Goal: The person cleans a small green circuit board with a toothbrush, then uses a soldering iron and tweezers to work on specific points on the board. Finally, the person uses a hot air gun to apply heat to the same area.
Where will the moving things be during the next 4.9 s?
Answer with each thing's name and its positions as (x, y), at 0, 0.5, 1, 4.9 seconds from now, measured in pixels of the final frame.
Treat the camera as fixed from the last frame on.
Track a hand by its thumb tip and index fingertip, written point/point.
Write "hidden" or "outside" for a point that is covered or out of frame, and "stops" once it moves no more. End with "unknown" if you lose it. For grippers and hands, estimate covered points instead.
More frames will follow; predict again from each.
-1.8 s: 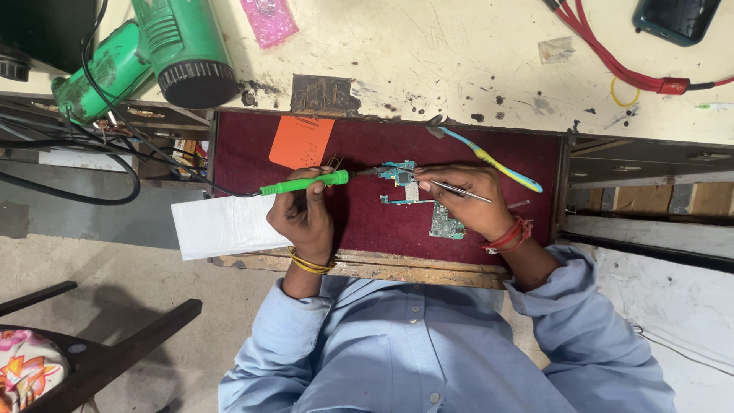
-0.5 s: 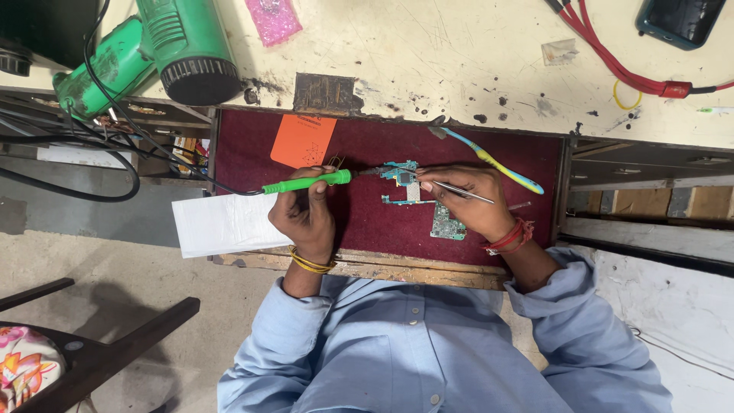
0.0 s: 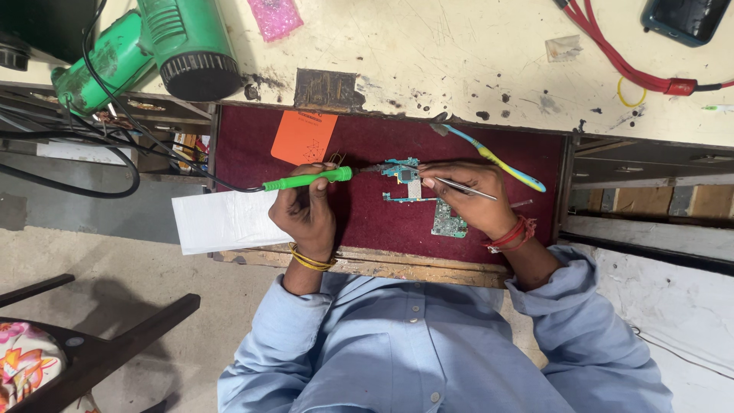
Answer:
green soldering iron: (314, 178) (313, 179) (308, 182) (326, 209)
left hand: (324, 175)/(322, 168) (323, 175)/(321, 168) (316, 180)/(314, 170) (336, 207)/(332, 198)

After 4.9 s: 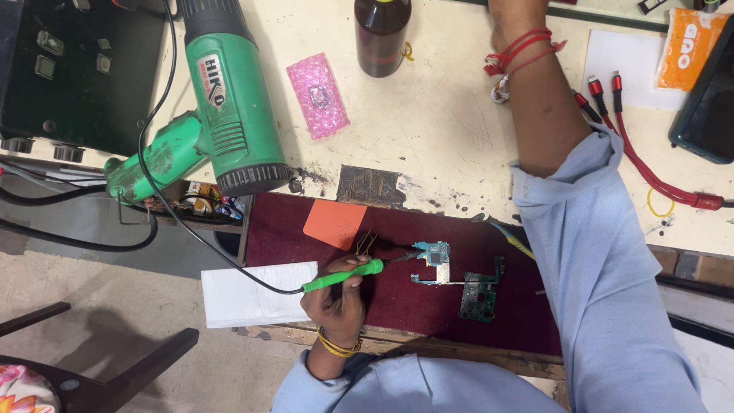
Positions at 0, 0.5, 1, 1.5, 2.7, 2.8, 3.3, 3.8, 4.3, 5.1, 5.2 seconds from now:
green soldering iron: (347, 274) (348, 270) (344, 250) (341, 245) (344, 246) stops
slim metal scalpel tool: hidden hidden hidden (467, 288) (462, 279) (464, 279) (483, 264) (489, 261) stops
left hand: (358, 272)/(354, 262) (357, 265)/(352, 257) (352, 244)/(352, 240) (350, 240)/(350, 234) (354, 241)/(352, 236) (355, 242)/(353, 237) stops

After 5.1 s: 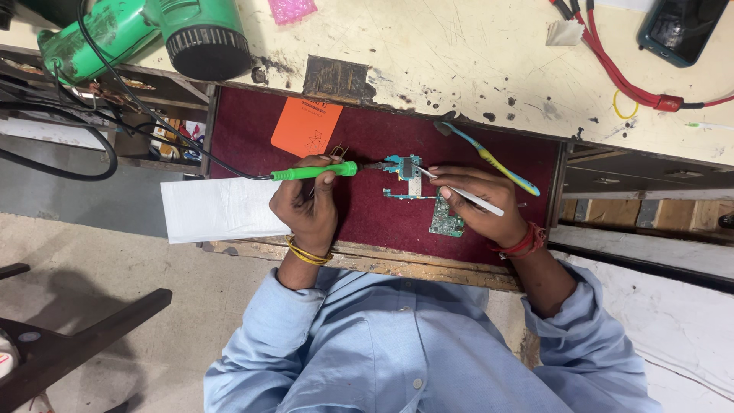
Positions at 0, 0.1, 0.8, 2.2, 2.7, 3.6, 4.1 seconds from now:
slim metal scalpel tool: (461, 192) (461, 192) (468, 165) (461, 172) stops
right hand: (441, 192)/(434, 179) (442, 191)/(435, 179) (447, 167)/(439, 159) (438, 175)/(432, 167) stops

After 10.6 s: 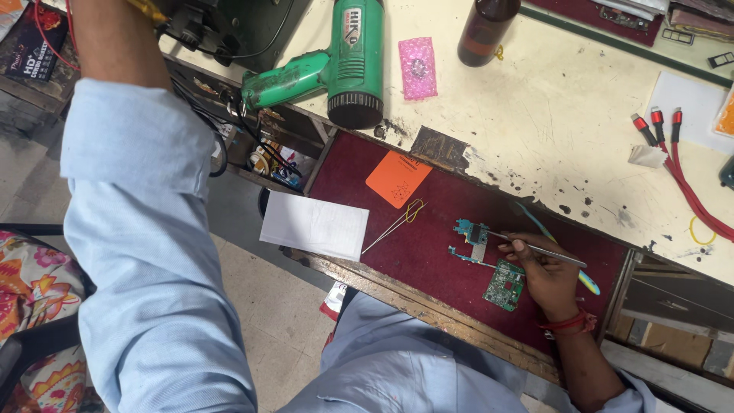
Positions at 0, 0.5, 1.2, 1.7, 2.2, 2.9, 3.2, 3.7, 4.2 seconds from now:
slim metal scalpel tool: (539, 249) (539, 247) (551, 247) (563, 249) (555, 246) (526, 243) (529, 247) (531, 257) (527, 259)
black hot air gun handpiece: hidden hidden hidden hidden outside (407, 208) (426, 169) (419, 189) (420, 188)
right hand: (518, 243)/(513, 235) (519, 242)/(514, 233) (530, 241)/(525, 233) (541, 241)/(536, 233) (536, 240)/(531, 233) (507, 236)/(498, 230) (508, 239)/(499, 233) (510, 250)/(501, 244) (508, 252)/(501, 245)

